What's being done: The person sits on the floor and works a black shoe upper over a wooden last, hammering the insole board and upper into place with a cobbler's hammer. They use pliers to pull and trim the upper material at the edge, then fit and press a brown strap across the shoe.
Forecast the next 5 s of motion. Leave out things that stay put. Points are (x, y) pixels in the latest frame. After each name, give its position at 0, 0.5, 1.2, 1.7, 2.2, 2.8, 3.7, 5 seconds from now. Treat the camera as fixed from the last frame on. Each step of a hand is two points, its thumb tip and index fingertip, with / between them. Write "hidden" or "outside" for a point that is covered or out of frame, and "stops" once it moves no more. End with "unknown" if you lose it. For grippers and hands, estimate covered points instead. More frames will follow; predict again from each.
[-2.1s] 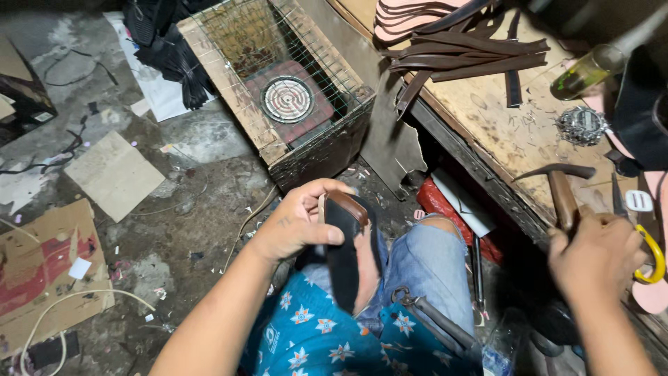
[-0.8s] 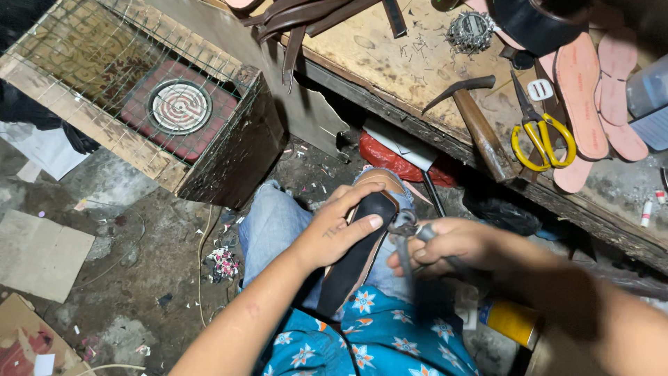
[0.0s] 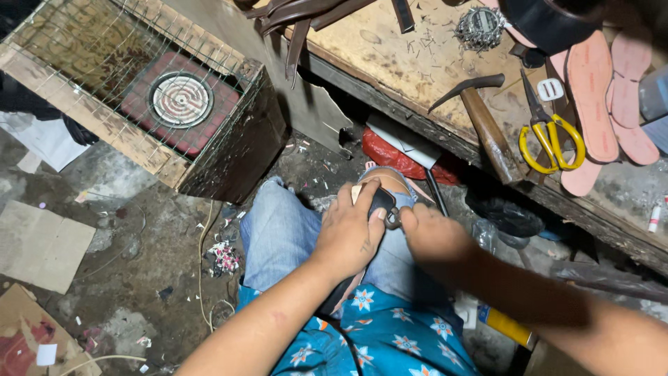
black shoe on wooden last: (360, 251) (358, 252) (362, 246) (361, 247) (361, 248) (337, 264) (332, 259) (322, 221)
cobbler's hammer with wooden handle: (485, 127) (485, 127) (485, 127) (485, 127) (485, 127) (485, 127) (485, 127) (447, 208)
metal pincer pliers: (397, 220) (400, 219) (410, 218) (409, 216) (411, 216) (385, 257) (391, 272) (411, 284)
left hand: (383, 217)/(375, 179) (385, 218)/(380, 181) (390, 222)/(396, 195) (391, 218)/(397, 195) (395, 218)/(399, 197) (355, 230)/(366, 205) (345, 237)/(339, 207) (365, 244)/(360, 191)
right hand: (412, 231)/(408, 218) (410, 235)/(411, 222) (418, 240)/(425, 228) (414, 237)/(426, 230) (410, 238)/(425, 233) (385, 260)/(373, 265) (401, 291)/(402, 274) (434, 231)/(432, 231)

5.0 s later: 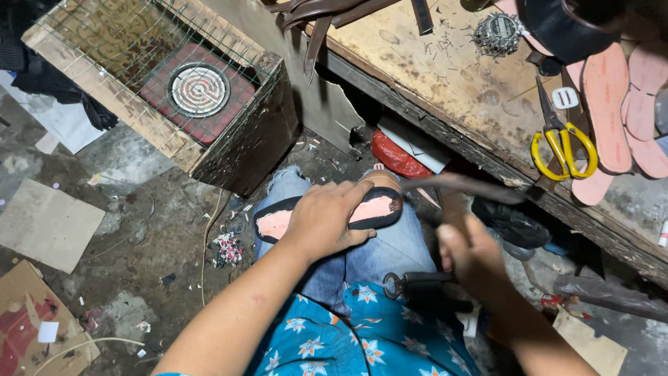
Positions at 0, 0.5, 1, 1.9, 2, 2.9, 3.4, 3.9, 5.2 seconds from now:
black shoe on wooden last: (329, 214) (325, 212) (324, 209) (326, 224) (326, 223) (324, 216) (328, 216) (327, 207) (311, 230)
cobbler's hammer with wooden handle: (454, 209) (434, 201) (414, 210) (439, 202) (448, 184) (429, 222) (574, 211) (507, 226) (434, 246)
left hand: (370, 240)/(369, 187) (368, 233)/(363, 183) (369, 228)/(363, 180) (361, 247)/(367, 197) (362, 243)/(367, 195) (365, 237)/(364, 192) (368, 235)/(357, 177) (361, 228)/(357, 182) (328, 254)/(297, 206)
right hand: (439, 232)/(437, 233) (426, 225)/(437, 222) (425, 234)/(443, 220) (453, 222)/(458, 237) (446, 223)/(450, 223) (434, 255)/(451, 242) (461, 274)/(467, 267) (475, 253)/(482, 225) (422, 266)/(424, 223)

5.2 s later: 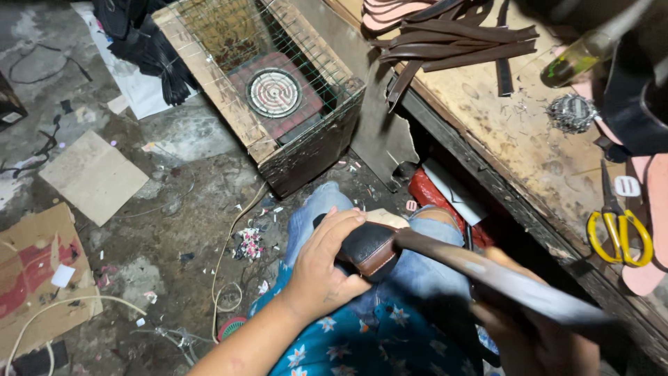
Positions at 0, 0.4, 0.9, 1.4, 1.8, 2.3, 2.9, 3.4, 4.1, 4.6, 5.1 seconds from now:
black shoe on wooden last: (365, 243) (353, 254) (337, 259) (339, 220) (380, 208) (384, 201) (396, 216) (392, 220) (397, 228) (388, 233) (388, 233)
cobbler's hammer with wooden handle: (501, 287) (448, 235) (412, 242) (417, 230) (418, 248) (457, 261) (404, 226) (407, 233) (410, 242) (475, 253) (459, 242)
left hand: (374, 271)/(362, 217) (331, 244)/(345, 193) (326, 211)/(349, 196) (281, 171)/(307, 175) (329, 170)/(346, 173) (345, 167)/(359, 173) (338, 173)/(350, 177) (332, 169)/(349, 180) (339, 179)/(349, 187) (362, 236)/(355, 211) (365, 239)/(356, 212)
right hand: (470, 305)/(481, 265) (428, 272)/(422, 246) (407, 265)/(394, 250) (409, 259)/(405, 243) (404, 264)/(412, 234) (407, 259)/(413, 238) (390, 247)/(401, 217) (540, 283)/(549, 246) (415, 279)/(423, 263) (481, 284)/(493, 253) (460, 266)/(467, 236)

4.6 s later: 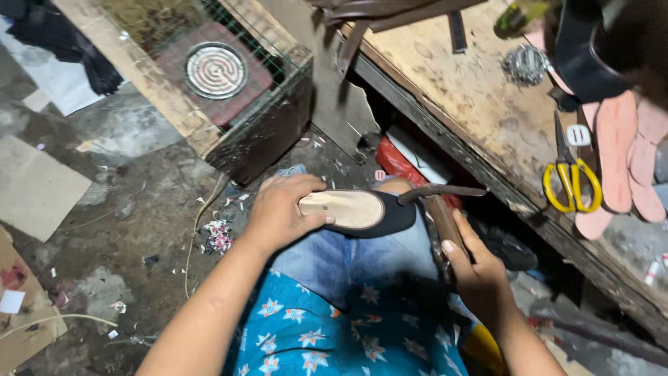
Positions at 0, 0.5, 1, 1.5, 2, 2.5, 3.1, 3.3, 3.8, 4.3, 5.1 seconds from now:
black shoe on wooden last: (355, 212) (355, 211) (343, 202) (350, 200) (357, 212) (360, 218) (362, 225) (348, 243) (352, 243) (367, 224) (335, 188)
cobbler's hammer with wooden handle: (443, 219) (427, 211) (424, 230) (426, 235) (470, 223) (443, 222) (501, 229) (468, 239) (484, 216) (516, 200) (524, 175)
left hand: (328, 218)/(319, 193) (332, 221)/(320, 194) (326, 200)/(313, 189) (329, 199)/(314, 193) (330, 222)/(318, 199) (329, 233)/(351, 190) (346, 240)/(358, 215) (340, 228)/(350, 239) (343, 238)/(354, 241) (356, 247)/(359, 207) (287, 156)/(354, 168)
right hand: (450, 249)/(459, 216) (429, 234)/(433, 204) (425, 255)/(435, 222) (431, 258)/(442, 237) (465, 248)/(477, 222) (442, 253)/(451, 220) (488, 255)/(507, 225) (460, 269)/(475, 238) (475, 241)/(485, 209) (508, 224)/(524, 195) (462, 236)/(466, 224)

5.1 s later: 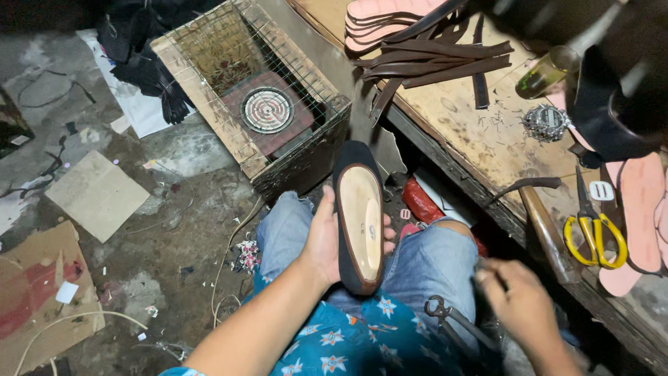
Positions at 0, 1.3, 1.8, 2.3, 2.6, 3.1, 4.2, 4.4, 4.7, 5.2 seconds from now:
black shoe on wooden last: (359, 217) (344, 225) (359, 220) (389, 204) (353, 218) (287, 187) (330, 208) (332, 209) (334, 212) (336, 218)
metal pincer pliers: (455, 322) hidden hidden hidden hidden hidden (359, 260) (362, 261) (362, 258) (367, 257)
left hand: (320, 185)/(378, 201) (316, 194)/(357, 207) (338, 198)/(357, 194) (362, 221)/(361, 174) (346, 194)/(335, 164) (285, 176)/(279, 145) (322, 217)/(351, 195) (325, 218)/(352, 196) (329, 221)/(355, 198) (346, 242)/(357, 204)
right hand: (482, 279)/(486, 267) (463, 362)/(465, 343) (438, 311)/(437, 285) (420, 277)/(391, 252) (432, 305)/(432, 283) (461, 339)/(460, 316) (361, 263)/(340, 272) (361, 269)/(342, 274) (362, 271)/(343, 277) (357, 269)/(349, 281)

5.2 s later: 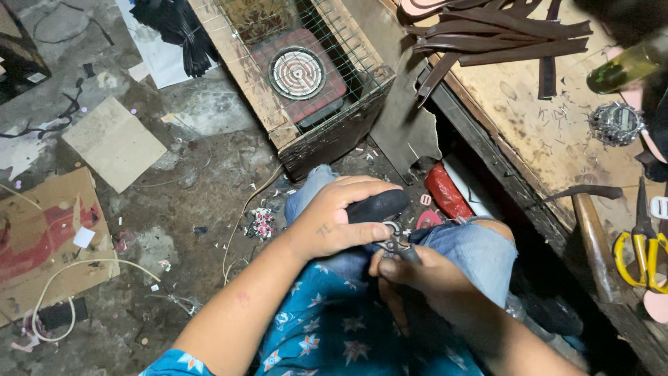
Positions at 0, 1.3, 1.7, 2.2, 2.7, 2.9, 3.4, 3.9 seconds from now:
black shoe on wooden last: (374, 207) (340, 191) (310, 203) (332, 214) (292, 219) (296, 225) (301, 227) (306, 229)
metal pincer pliers: (399, 251) (461, 238) (530, 139) (523, 152) stops
left hand: (384, 235)/(396, 194) (350, 195)/(355, 164) (292, 174)/(293, 157) (294, 167)/(316, 159) (288, 195)/(284, 188) (290, 194)/(287, 189) (302, 193)/(296, 185) (309, 198)/(300, 185)
right hand: (387, 263)/(376, 272) (442, 210)/(444, 221) (511, 151)/(538, 127) (345, 243)/(343, 203) (603, 207)/(646, 198) (652, 231)/outside (662, 229)/outside outside

